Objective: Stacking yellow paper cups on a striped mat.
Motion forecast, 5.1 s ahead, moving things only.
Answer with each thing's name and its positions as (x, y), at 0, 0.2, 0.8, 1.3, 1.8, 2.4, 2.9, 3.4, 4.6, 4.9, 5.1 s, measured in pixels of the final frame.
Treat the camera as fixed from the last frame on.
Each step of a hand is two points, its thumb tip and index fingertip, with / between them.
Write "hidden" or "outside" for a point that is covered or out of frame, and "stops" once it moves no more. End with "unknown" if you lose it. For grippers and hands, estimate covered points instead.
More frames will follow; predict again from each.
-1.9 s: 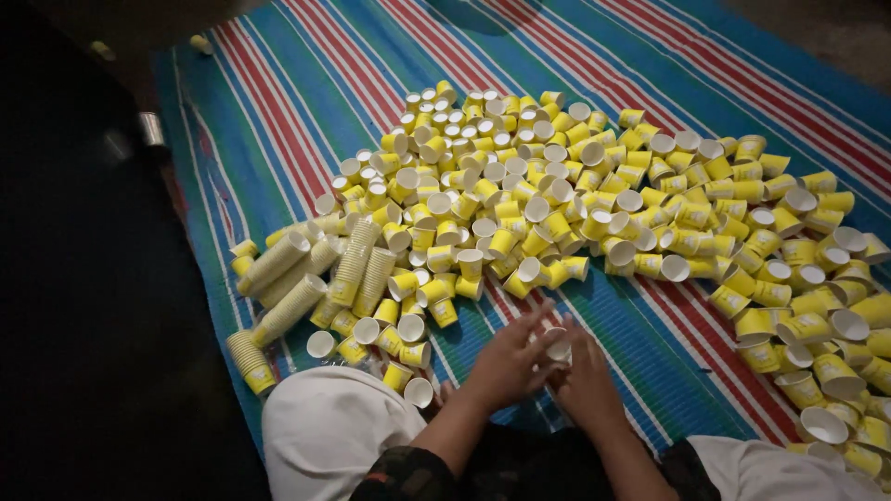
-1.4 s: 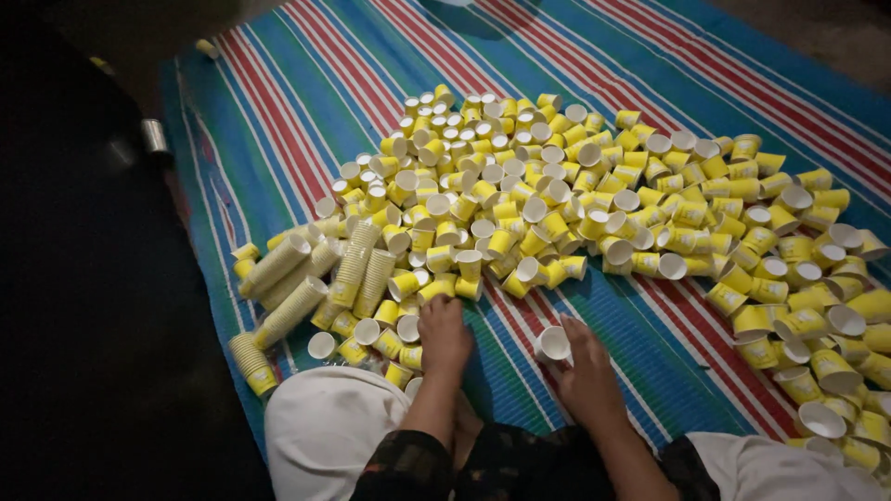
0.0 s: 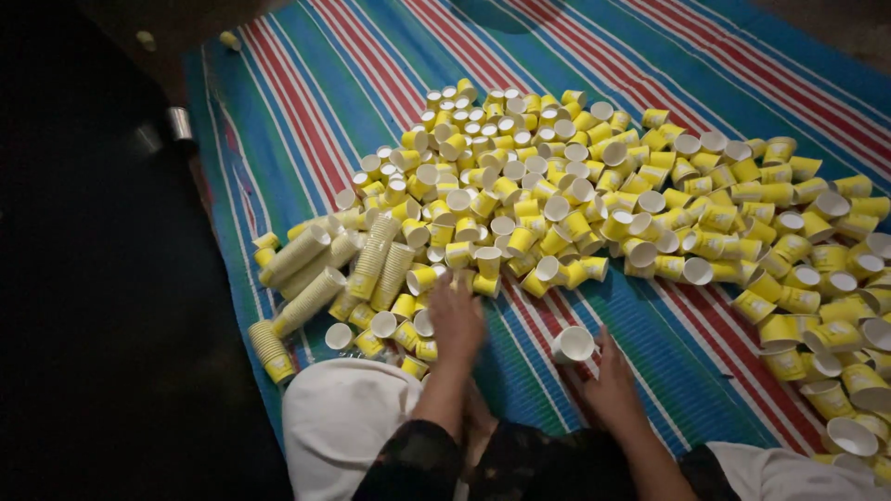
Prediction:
stack of yellow paper cups: (571, 348) (569, 349) (567, 348) (570, 355) (567, 335) (586, 290) (587, 303) (582, 339) (586, 334) (595, 324) (589, 333)
yellow paper cup: (454, 287) (448, 290) (512, 296) (572, 347) hidden hidden hidden hidden hidden hidden hidden
yellow paper cup: (551, 270) (551, 270) (551, 270) (551, 270) (551, 270) (551, 270) (551, 270) (551, 270) (565, 268) (598, 315) (593, 326)
yellow paper cup: (639, 252) (639, 252) (639, 252) (639, 252) (639, 252) (639, 252) (639, 252) (639, 252) (650, 249) (667, 261) (651, 274)
left hand: (478, 300)/(460, 271) (461, 311)/(455, 291) (510, 315)/(507, 310) (575, 371)/(567, 355) (507, 322)/(510, 303) (514, 352)/(519, 320) (532, 358)/(528, 323) (547, 365)/(558, 319) (556, 308)/(570, 288) (583, 350)/(604, 337) (579, 352)/(590, 340)
right hand: (588, 374)/(607, 325) (590, 380)/(601, 328) (594, 373)/(607, 325) (569, 367)/(596, 321) (585, 368)/(604, 319) (571, 323)/(614, 299) (572, 307)/(609, 266) (563, 347)/(596, 312) (631, 282)/(645, 260) (654, 305)/(666, 284) (641, 320)/(648, 296)

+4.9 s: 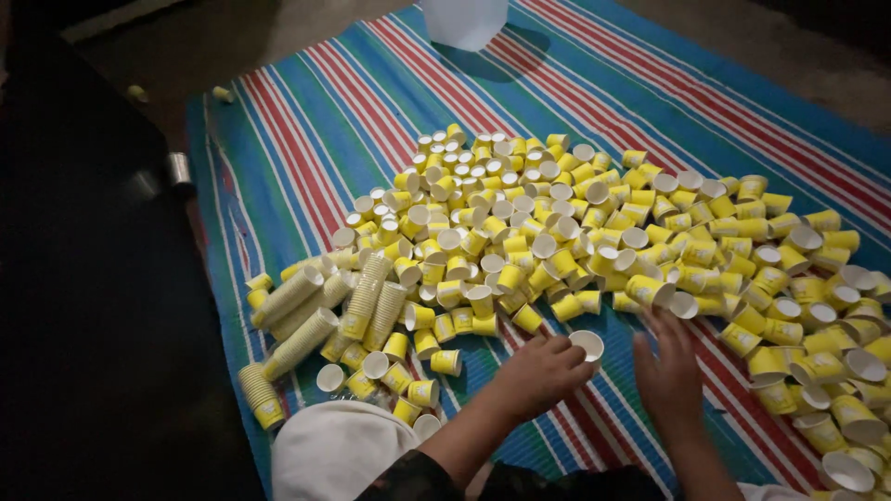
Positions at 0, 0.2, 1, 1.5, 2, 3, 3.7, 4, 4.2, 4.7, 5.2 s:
stack of yellow paper cups: (582, 355) (578, 365) (578, 365) (571, 367) (571, 392) (545, 412) (550, 415) (552, 418) (552, 422) (548, 430) (544, 417)
yellow paper cup: (649, 291) (634, 305) (586, 355) (576, 362) hidden hidden hidden hidden hidden hidden hidden
yellow paper cup: (682, 305) (682, 305) (682, 305) (682, 305) (682, 305) (683, 305) (592, 348) (567, 375) hidden hidden hidden
left hand: (571, 382)/(591, 369) (568, 384)/(577, 372) (543, 398)/(545, 342) (562, 391)/(561, 351) (578, 416)/(551, 341) (534, 377)/(542, 357) (543, 379)/(569, 371) (546, 384)/(571, 383) (549, 384)/(567, 375) (545, 386)/(564, 399) (535, 381)/(546, 378)
right hand: (639, 335)/(649, 313) (626, 351)/(632, 327) (590, 397)/(593, 369) (580, 404)/(583, 379) (598, 400)/(597, 369) (658, 337)/(666, 307) (608, 371)/(608, 365) (586, 382)/(586, 389) (585, 386)/(586, 391) (569, 385)/(571, 402) (581, 359)/(581, 351)

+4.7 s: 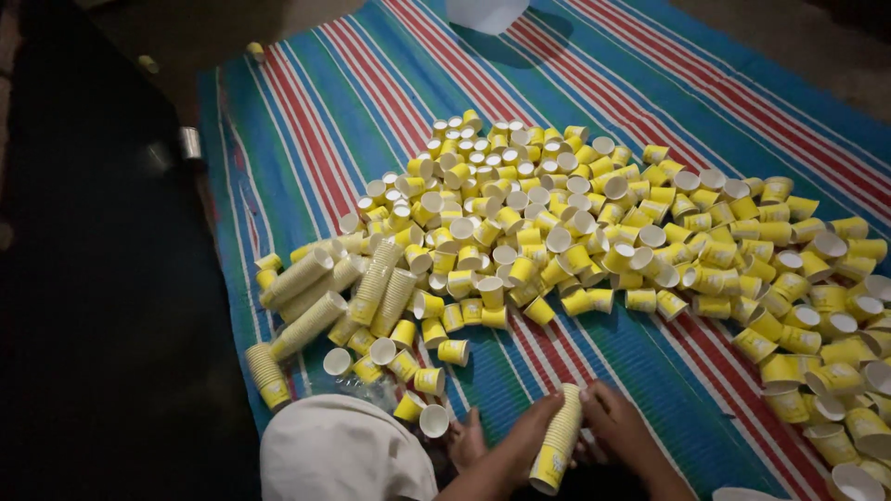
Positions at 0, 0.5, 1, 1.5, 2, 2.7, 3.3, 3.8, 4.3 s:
stack of yellow paper cups: (558, 438) (554, 423) (545, 421) (550, 421) (547, 424) (557, 433) (565, 442) (565, 437) (559, 435)
yellow paper cup: (600, 301) (600, 301) (600, 301) (599, 335) (598, 358) (605, 376) (606, 384) (601, 392) (584, 392)
left hand: (558, 393)/(577, 408) (547, 387)/(558, 384) (540, 387)/(545, 379) (538, 379)/(556, 375) (534, 380)/(560, 383) (560, 394)/(584, 390) (571, 403)/(596, 401) (568, 399)/(590, 395) (565, 393)/(579, 381)
right hand: (583, 394)/(583, 411) (595, 368)/(596, 359) (588, 346)/(600, 320) (604, 369)/(600, 351) (623, 401)/(614, 379) (679, 417)/(623, 387) (647, 392)/(619, 378) (620, 391)/(615, 387) (603, 394)/(595, 390)

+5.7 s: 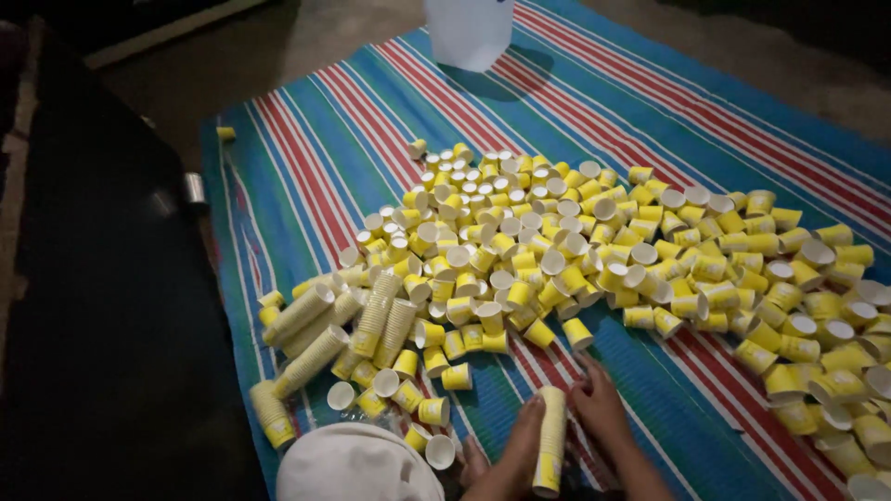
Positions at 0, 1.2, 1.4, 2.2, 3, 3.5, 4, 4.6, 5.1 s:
yellow paper cup: (578, 334) (578, 372) (580, 381) (571, 388) (565, 394) hidden hidden hidden hidden
left hand: (537, 398)/(554, 399) (547, 402)/(551, 393) (550, 405)/(555, 394) (555, 405)/(562, 386) (560, 406)/(549, 384) (550, 402)/(547, 383) (540, 396)/(543, 377) stops
right hand: (576, 383)/(579, 352) (597, 381)/(598, 370) (600, 379)/(600, 365) (590, 380)/(582, 370) (577, 397)/(569, 391) (580, 383)/(567, 379) (559, 355)/(559, 337) (560, 358)/(540, 322) (561, 362)/(544, 332)

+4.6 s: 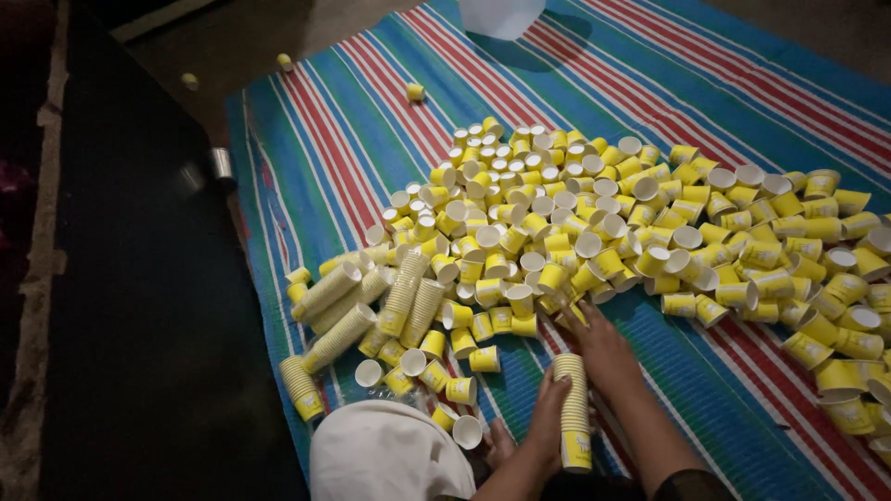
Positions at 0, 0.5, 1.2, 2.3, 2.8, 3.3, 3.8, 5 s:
stack of yellow paper cups: (572, 412) (574, 413) (575, 413) (601, 436) stops
yellow paper cup: (572, 316) (566, 318) (554, 301) (648, 373) (640, 372) (637, 374) (625, 378) hidden
left hand: (568, 379)/(564, 358) (569, 381)/(563, 359) (569, 381)/(560, 358) (590, 384)/(619, 387) (595, 388)/(622, 395) (598, 392)/(606, 382) (599, 391)/(609, 380) (599, 391)/(610, 376)
right hand: (585, 341)/(564, 304) (585, 345)/(568, 314) (575, 342)/(560, 310) (659, 374)/(646, 375) (651, 373)/(638, 375) (645, 373)/(638, 371) (640, 376)/(627, 378) (643, 375)/(620, 377)

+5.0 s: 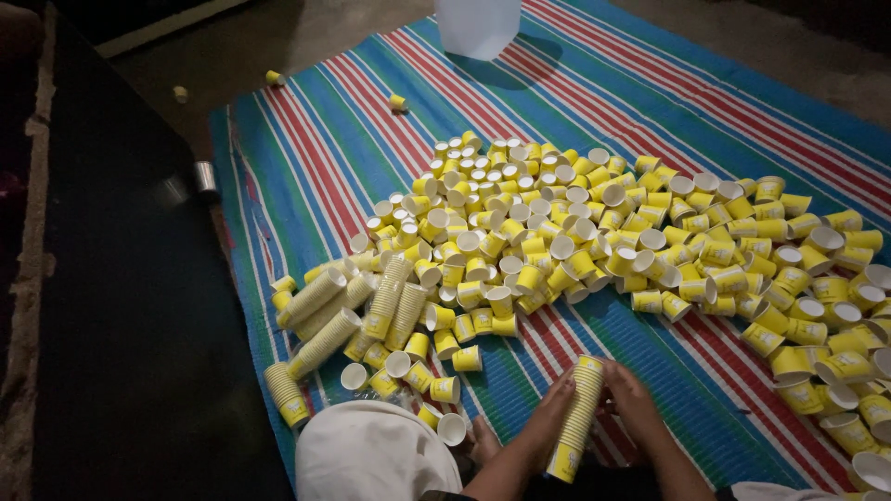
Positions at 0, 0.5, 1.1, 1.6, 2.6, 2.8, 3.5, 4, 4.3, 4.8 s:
stack of yellow paper cups: (576, 419) (570, 419) (555, 414) (546, 417) (555, 423) (552, 417) (554, 418) (569, 414) stops
yellow paper cup: (504, 326) (504, 326) (504, 326) (506, 325) (519, 335) (536, 337) (583, 338) (590, 332) (595, 339) (603, 342)
left hand: (569, 377)/(581, 365) (565, 376)/(572, 364) (550, 378)/(533, 365) (533, 378)/(528, 366) (548, 378)/(540, 368) (548, 378)/(539, 369) (553, 381)/(544, 371) (567, 380)/(570, 364) stops
right hand: (610, 362)/(590, 366) (592, 370)/(581, 359) (585, 369)/(574, 363) (519, 349)/(512, 340) (535, 351)/(525, 345) (551, 355)/(540, 353) (597, 358)/(581, 350) (601, 357)/(590, 346) (628, 350)/(609, 346) (620, 354)/(620, 348)

